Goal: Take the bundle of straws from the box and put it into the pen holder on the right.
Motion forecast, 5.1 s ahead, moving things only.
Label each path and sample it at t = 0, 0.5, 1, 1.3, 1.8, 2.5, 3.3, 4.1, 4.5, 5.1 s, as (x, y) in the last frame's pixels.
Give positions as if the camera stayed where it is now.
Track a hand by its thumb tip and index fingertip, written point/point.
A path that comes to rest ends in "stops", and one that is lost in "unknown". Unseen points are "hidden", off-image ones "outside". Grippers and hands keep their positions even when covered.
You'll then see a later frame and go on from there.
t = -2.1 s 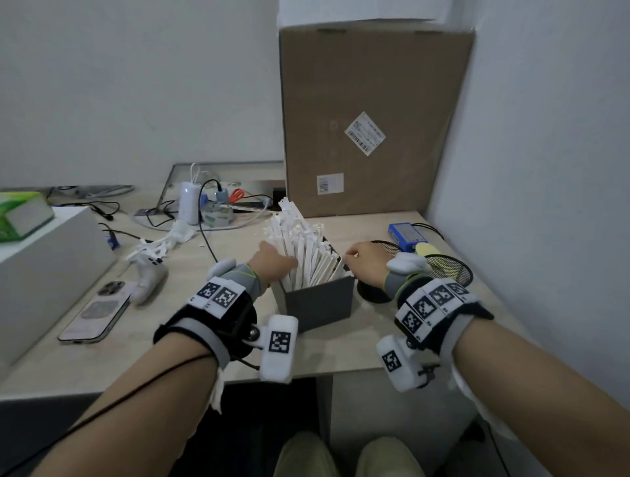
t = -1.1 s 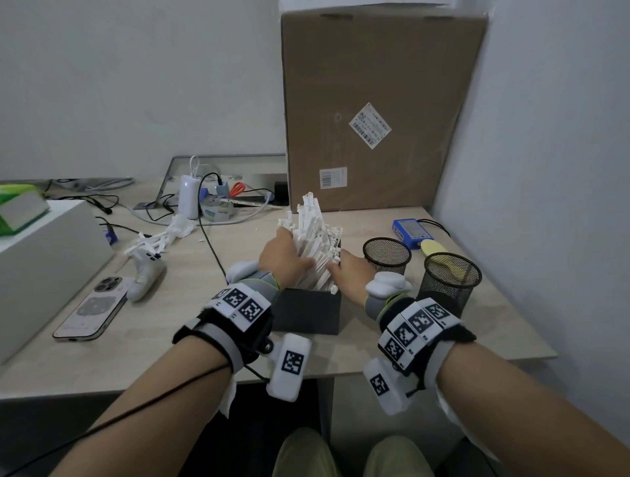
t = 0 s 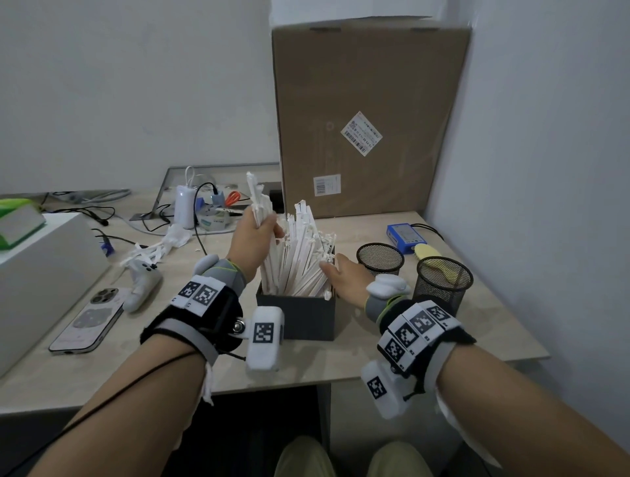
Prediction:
dark gray box of straws: (298, 304) (321, 297) (321, 297) (321, 297) (321, 297) (321, 297) (321, 297) (305, 322) (305, 322) (302, 317)
bundle of wrapped straws: (264, 228) (294, 197) (331, 200) (361, 218) (403, 226) (462, 261) (447, 282) stops
left hand: (271, 211)/(277, 216) (292, 166)/(293, 165) (356, 193)/(356, 195) (383, 219)/(385, 224) (421, 215)/(422, 209) (463, 295)/(428, 246) (336, 231)/(336, 220) (324, 297)/(295, 270) (303, 279)/(294, 274) (291, 254)/(297, 264)
right hand: (321, 261)/(335, 272) (358, 213)/(320, 229) (386, 170)/(363, 181) (339, 159)/(327, 190) (392, 183)/(417, 192) (480, 214)/(482, 223) (382, 255)/(385, 267) (328, 283)/(334, 286) stops

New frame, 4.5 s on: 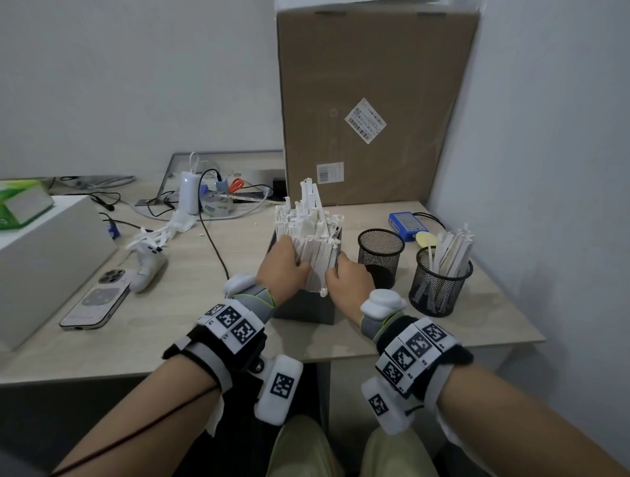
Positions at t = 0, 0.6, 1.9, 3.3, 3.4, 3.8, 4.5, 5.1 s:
dark gray box of straws: (306, 297) (303, 293) (300, 290) (287, 280) stops
bundle of wrapped straws: hidden (285, 240) (253, 201) (352, 195) (353, 203) (425, 201) (456, 254) (447, 259)
left hand: (304, 260)/(296, 256) (293, 235)/(299, 246) (260, 176)/(270, 185) (373, 196)/(364, 214) (370, 195)/(376, 206) (444, 206)/(431, 217) (442, 253)/(423, 232) (449, 248)/(442, 243)
right hand: (330, 266)/(335, 268) (331, 267)/(335, 268) (302, 264)/(304, 271) (341, 129)/(330, 152) (339, 159)/(327, 161) (416, 165)/(439, 177) (454, 211)/(466, 219) (454, 246)/(448, 237)

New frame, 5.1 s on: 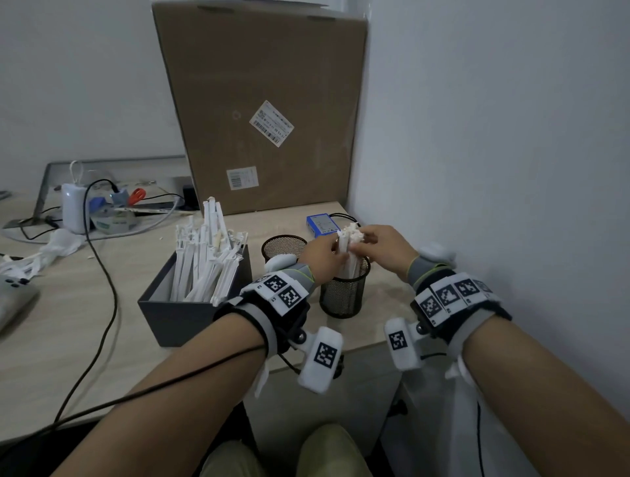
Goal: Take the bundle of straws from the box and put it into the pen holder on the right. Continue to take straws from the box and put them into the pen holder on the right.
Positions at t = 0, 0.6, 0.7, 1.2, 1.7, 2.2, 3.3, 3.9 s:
dark gray box of straws: (190, 308) (190, 308) (190, 308) (196, 317) (195, 314) (209, 312) (203, 316) (201, 319)
left hand: (348, 250)/(344, 245) (273, 213)/(277, 199) (235, 221)/(246, 213) (207, 314)/(221, 289) (212, 253)/(207, 260) (234, 260)/(224, 267) (228, 290)/(194, 266) (218, 285)/(208, 288)
right hand: (351, 248)/(348, 238) (307, 224)/(308, 226) (277, 244)/(279, 248) (234, 267)/(239, 283) (230, 265)/(237, 277) (234, 261)/(243, 274) (229, 261)/(241, 275) (233, 265)/(242, 283)

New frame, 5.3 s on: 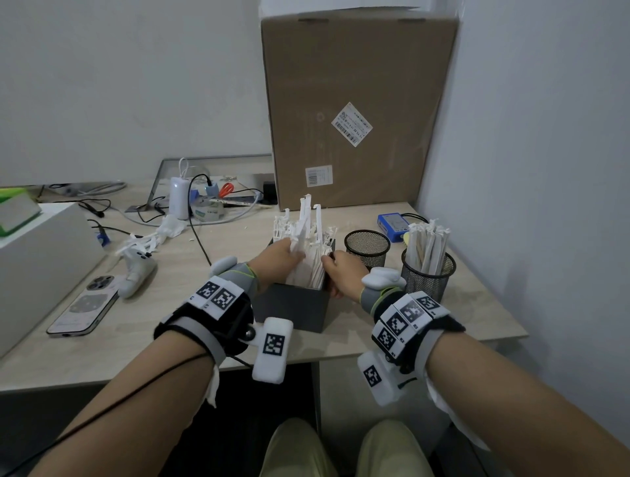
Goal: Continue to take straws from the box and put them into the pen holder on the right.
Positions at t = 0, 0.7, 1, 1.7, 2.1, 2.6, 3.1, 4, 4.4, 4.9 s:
dark gray box of straws: (296, 297) (309, 296) (309, 296) (309, 296) (309, 296) (309, 296) (309, 296) (309, 296) (293, 296) (294, 294)
bundle of wrapped straws: (298, 241) (289, 194) (301, 202) (334, 211) (383, 192) (459, 215) (430, 253) hidden hidden hidden
left hand: (304, 250)/(304, 254) (291, 175)/(292, 168) (322, 190)/(321, 192) (349, 207)/(351, 216) (382, 188)/(389, 175) (432, 218)/(418, 199) (420, 257)/(409, 235) (349, 207)/(352, 192) (283, 256)/(274, 243) (302, 257)/(285, 237)
right hand: (324, 255)/(328, 275) (341, 206)/(312, 227) (341, 209)/(296, 224) (313, 149)/(316, 168) (362, 164)/(390, 163) (479, 171)/(488, 189) (416, 223)/(438, 217) (390, 222)/(398, 214) (318, 268)/(323, 279) (323, 264)/(336, 246)

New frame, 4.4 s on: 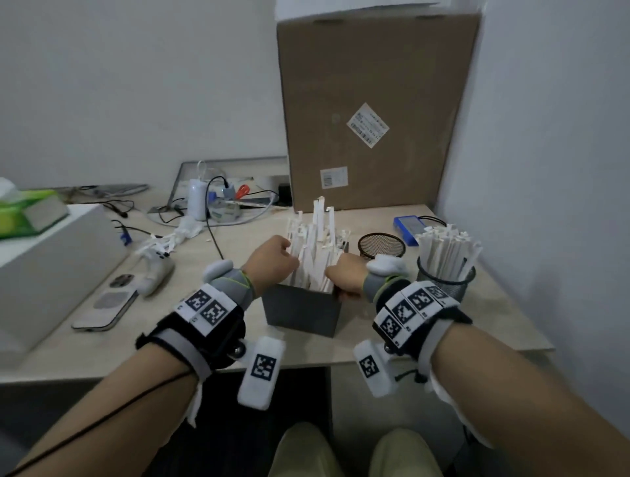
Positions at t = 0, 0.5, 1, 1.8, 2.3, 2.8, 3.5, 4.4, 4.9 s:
dark gray box of straws: (304, 299) (306, 297) (312, 299) (308, 295) (323, 287) stops
bundle of wrapped straws: hidden hidden hidden (283, 228) (312, 191) (327, 196) (455, 215) (448, 254) (447, 257)
left hand: (295, 258)/(287, 245) (315, 260)/(298, 239) (319, 260)/(304, 255) (281, 192)/(288, 199) (308, 161)/(313, 169) (345, 198)/(347, 210) (474, 223)/(460, 227) (445, 261)/(427, 230) (442, 250)/(440, 233)
right hand: (331, 271)/(336, 283) (336, 267)/(349, 249) (335, 265)/(349, 246) (342, 258)/(345, 280) (348, 201)/(315, 222) (385, 136)/(379, 130) (449, 171)/(463, 193) (449, 232)/(467, 218) (450, 252)/(452, 235)

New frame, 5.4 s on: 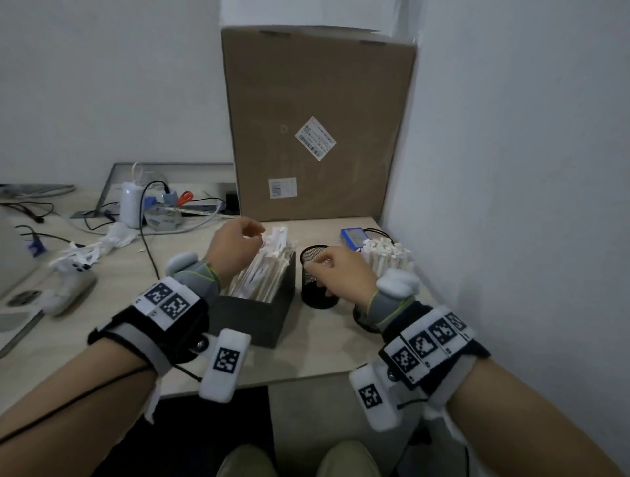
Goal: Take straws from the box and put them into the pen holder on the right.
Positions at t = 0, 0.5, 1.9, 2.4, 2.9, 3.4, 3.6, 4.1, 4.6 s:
dark gray box of straws: (252, 309) (224, 316) (239, 314) (235, 314) stops
bundle of wrapped straws: hidden hidden hidden (245, 254) (229, 246) (220, 221) (221, 212) (235, 194) (240, 199)
left hand: (259, 238)/(265, 232) (242, 270)/(239, 263) (254, 256)/(247, 266) (245, 252)/(243, 251) (232, 233)/(240, 228) (219, 201)/(225, 199) (224, 191)/(223, 189) (244, 180)/(239, 170) (256, 186)/(254, 191)
right hand: (305, 262)/(317, 275) (281, 280)/(282, 292) (280, 279)/(292, 261) (279, 279)/(290, 265) (280, 276)/(288, 274) (291, 264)/(291, 288) (297, 235)/(287, 236) (289, 207)/(251, 234) (285, 188)/(276, 212)

